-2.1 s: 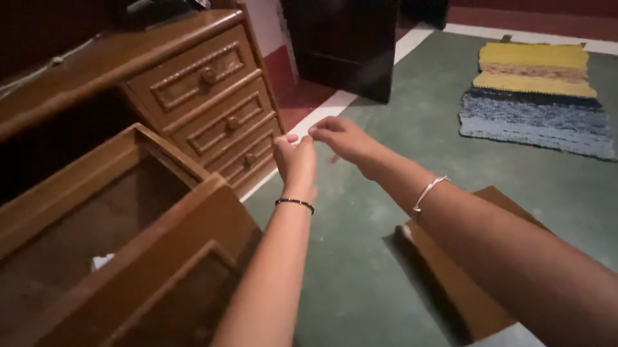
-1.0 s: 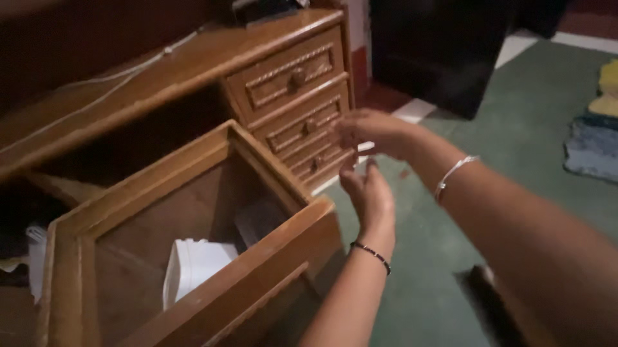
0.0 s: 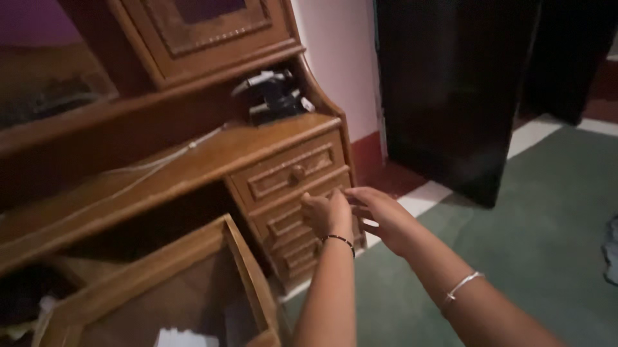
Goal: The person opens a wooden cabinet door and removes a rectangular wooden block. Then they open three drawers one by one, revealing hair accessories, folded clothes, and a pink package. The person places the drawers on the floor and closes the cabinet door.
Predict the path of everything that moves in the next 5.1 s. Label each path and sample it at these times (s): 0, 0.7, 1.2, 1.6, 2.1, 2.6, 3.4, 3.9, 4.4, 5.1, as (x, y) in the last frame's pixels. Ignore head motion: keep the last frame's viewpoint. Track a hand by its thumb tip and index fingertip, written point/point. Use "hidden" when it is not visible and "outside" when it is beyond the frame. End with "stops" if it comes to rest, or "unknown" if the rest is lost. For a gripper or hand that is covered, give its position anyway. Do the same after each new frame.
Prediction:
wooden drawer with hair accessories: (290, 173) (290, 173) (286, 170) (289, 165) (291, 167) (299, 171) (299, 171) (306, 171) (300, 177) (298, 181)
left hand: (336, 190)/(305, 196) (310, 164)/(299, 163) (303, 168)/(295, 172) (305, 165)/(297, 170) (305, 165)/(296, 170) (311, 167)/(279, 158) (310, 180)/(288, 163) (306, 178)/(284, 170) (256, 180)/(236, 182) (255, 187)/(238, 191)
right hand: (355, 191)/(344, 193) (328, 175)/(323, 172) (309, 159)/(297, 164) (307, 160)/(298, 165) (310, 163)/(301, 165) (315, 175)/(308, 176) (322, 175)/(310, 180) (338, 160)/(341, 152) (355, 152)/(362, 138) (366, 153)/(367, 148)

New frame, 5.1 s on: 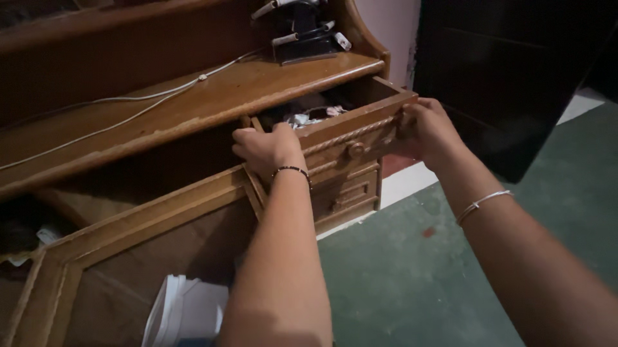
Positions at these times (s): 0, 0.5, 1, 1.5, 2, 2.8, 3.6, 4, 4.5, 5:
wooden drawer with hair accessories: (328, 130) (332, 131) (333, 131) (338, 134) (340, 138) (345, 138) (349, 139) stops
left hand: (280, 131)/(258, 133) (276, 123)/(259, 123) (277, 133)/(265, 130) (282, 131)/(252, 119) (280, 129)/(255, 113) (280, 130)/(250, 115) (279, 129)/(252, 112) (279, 127)/(254, 112) (284, 128)/(267, 118) (292, 137)/(289, 129)
right hand: (410, 108)/(410, 102) (412, 97)/(396, 110) (406, 97)/(396, 126) (410, 102)/(397, 128) (416, 96)/(402, 127) (415, 104)/(408, 124) (421, 102)/(420, 124) (413, 106)/(420, 122) (417, 109)/(422, 124) (423, 108)/(426, 123)

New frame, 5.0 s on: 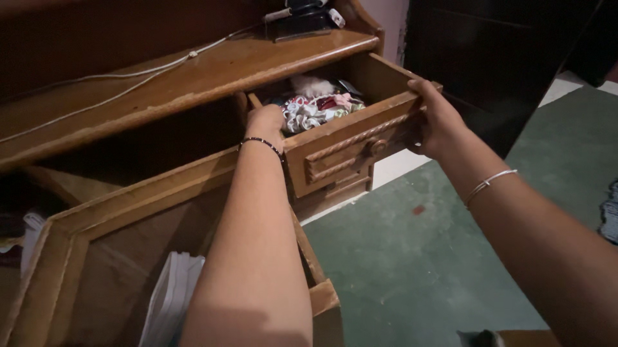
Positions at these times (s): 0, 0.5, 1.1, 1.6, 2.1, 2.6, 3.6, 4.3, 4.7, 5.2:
left hand: (280, 118)/(276, 111) (272, 117)/(255, 106) (274, 116)/(268, 109) (275, 118)/(276, 112) (274, 116)/(275, 110) (269, 118)/(247, 99) (273, 119)/(276, 113) (275, 118)/(277, 108) (278, 119)/(275, 111) (272, 120)/(274, 112)
right hand: (411, 83)/(413, 101) (411, 88)/(413, 96) (414, 86)/(425, 101) (415, 90)/(417, 98) (416, 91)/(419, 101) (418, 88)/(417, 102) (421, 91)/(421, 99) (428, 85)/(418, 100) stops

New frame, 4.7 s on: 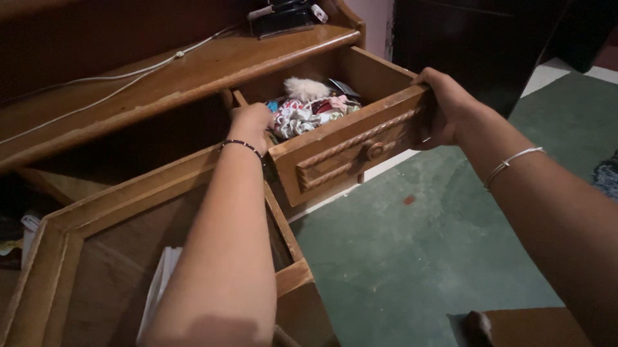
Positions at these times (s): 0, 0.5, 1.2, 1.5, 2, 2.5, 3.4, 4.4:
wooden drawer with hair accessories: (331, 117) (330, 118) (339, 120) (346, 118) (408, 116) (502, 133) (516, 185) (506, 194)
left hand: (271, 119)/(269, 112) (266, 121)/(267, 113) (272, 119)/(271, 111) (279, 113)/(279, 102) (340, 120)/(325, 105) (424, 137)/(401, 120) (464, 195)/(444, 166) (457, 210)/(436, 183)
right hand: (413, 82)/(406, 99) (415, 85)/(406, 98) (426, 78)/(418, 95) (441, 67)/(432, 87) (525, 65)/(505, 80) (616, 107)/(592, 119) (589, 208)/(584, 208) (574, 213)/(562, 199)

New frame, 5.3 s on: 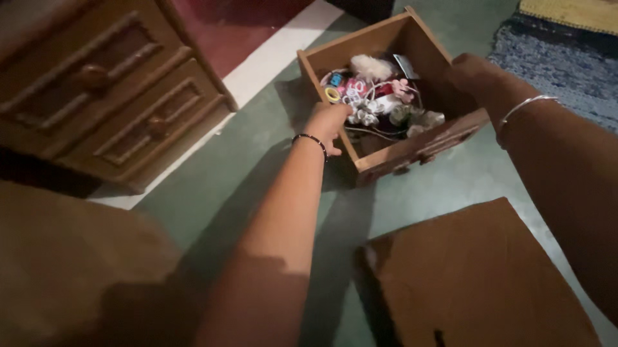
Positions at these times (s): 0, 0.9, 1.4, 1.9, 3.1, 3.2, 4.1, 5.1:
wooden drawer with hair accessories: (386, 98) (374, 111) stops
wooden drawer with folded clothes: (87, 72) (87, 72) (126, 74) (126, 74) (128, 76) (127, 75) (127, 76) (142, 79)
left hand: (352, 111)/(340, 107) (114, 93)/(74, 61) (126, 104)/(73, 89) (112, 101)/(68, 82) (105, 90)/(95, 79) (92, 83)/(95, 78) (71, 90)/(92, 99) (4, 124)/outside
right hand: (446, 77)/(446, 76) (116, 78)/(122, 72) (109, 79)/(114, 73) (96, 79)/(99, 75) (96, 79)/(95, 81) (94, 76)/(91, 78) (121, 77)/(116, 95) (129, 38)/(166, 16)

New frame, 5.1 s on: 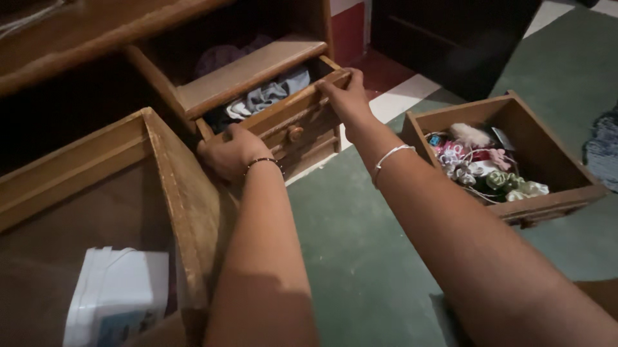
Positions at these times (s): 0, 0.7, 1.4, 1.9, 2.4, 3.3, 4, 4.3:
wooden drawer with folded clothes: (278, 111) (274, 114) (285, 121) (286, 124) (287, 129) (293, 134) (298, 136) (306, 142)
left hand: (226, 126)/(205, 140) (226, 127)/(200, 152) (240, 146)/(214, 180) (242, 153)/(222, 172) (246, 160)/(233, 179) (262, 185)/(244, 200) (268, 196)/(247, 200) (278, 213)/(253, 199)
right hand: (319, 81)/(339, 69) (315, 84)/(343, 77) (339, 96)/(368, 89) (345, 90)/(363, 91) (350, 99)/(364, 96) (368, 104)/(376, 96) (370, 103)/(379, 96) (385, 110)/(391, 106)

